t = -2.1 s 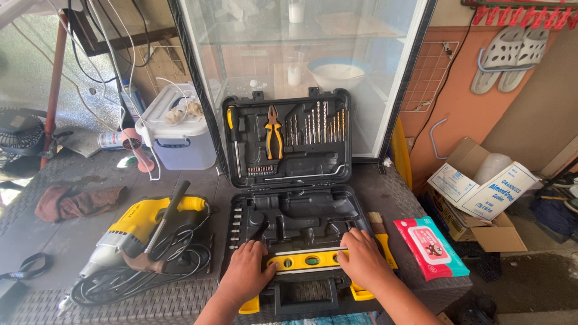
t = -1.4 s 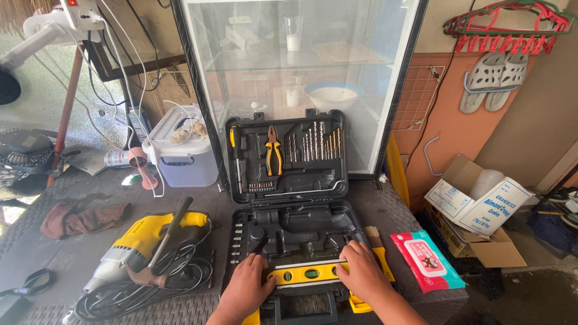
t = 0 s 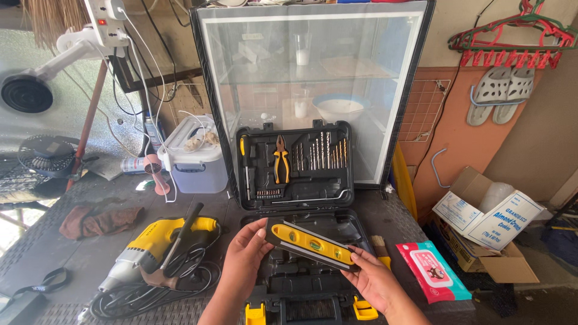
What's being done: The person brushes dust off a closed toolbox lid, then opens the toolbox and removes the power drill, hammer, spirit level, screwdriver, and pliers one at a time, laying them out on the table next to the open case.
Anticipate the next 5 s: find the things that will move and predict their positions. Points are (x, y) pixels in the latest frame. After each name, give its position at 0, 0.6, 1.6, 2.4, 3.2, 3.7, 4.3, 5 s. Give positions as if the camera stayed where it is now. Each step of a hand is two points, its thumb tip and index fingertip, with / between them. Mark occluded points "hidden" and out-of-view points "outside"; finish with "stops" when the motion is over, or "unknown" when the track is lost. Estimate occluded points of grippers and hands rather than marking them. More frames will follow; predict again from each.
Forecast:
yellow spirit level: (312, 245) (314, 250) (229, 241) stops
left hand: (262, 230)/(268, 221) (258, 244)/(261, 243) (220, 275)/(206, 269) (232, 275)/(218, 273) (261, 273)/(260, 259) (261, 270)/(260, 257) (261, 269)/(261, 258) (292, 242)/(297, 241)
right hand: (356, 254)/(347, 247) (363, 268)/(365, 255) (263, 223)/(261, 213) (235, 240)/(235, 230) (318, 239)/(310, 231) (345, 250)/(337, 248) (338, 261)/(337, 257) (301, 257)/(296, 255)

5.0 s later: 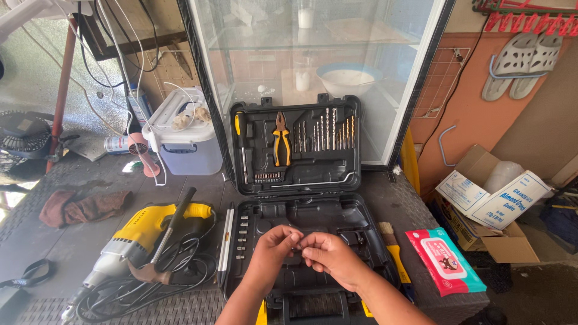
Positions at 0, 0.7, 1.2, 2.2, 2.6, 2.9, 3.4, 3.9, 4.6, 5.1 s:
small metal chuck key: (296, 246) (294, 238) (262, 235) (208, 236) (221, 236) (213, 235) (206, 234) hidden hidden hidden
left hand: (295, 235)/(301, 233) (281, 239)/(287, 235) (253, 247)/(249, 245) (204, 249)/(200, 251) (218, 258)/(213, 256) (211, 270)/(208, 257) (197, 270)/(188, 253) (201, 264)/(193, 248) (267, 218)/(261, 205) (277, 161)/(268, 152)
right hand: (305, 251)/(299, 249) (310, 234)/(309, 228) (271, 222)/(271, 219) (217, 228)/(212, 223) (228, 228)/(224, 226) (225, 221)/(219, 219) (223, 220)/(217, 222) (218, 242)/(214, 243) (295, 214)/(291, 209) (291, 171)/(290, 163)

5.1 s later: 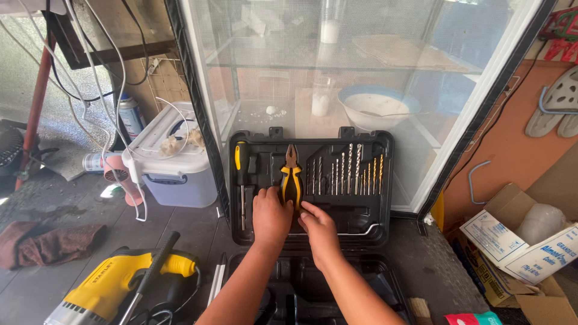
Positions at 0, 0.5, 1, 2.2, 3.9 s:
yellow and black pliers: (291, 176) (291, 177) (289, 182) (292, 198) (303, 278)
left hand: (288, 201)/(277, 189) (286, 210)/(276, 193) (284, 215)/(275, 195) (295, 230)/(284, 210) (286, 272)/(283, 270)
right hand: (304, 213)/(302, 202) (300, 213)/(300, 205) (297, 214)/(298, 212) (293, 212)/(291, 206) unknown

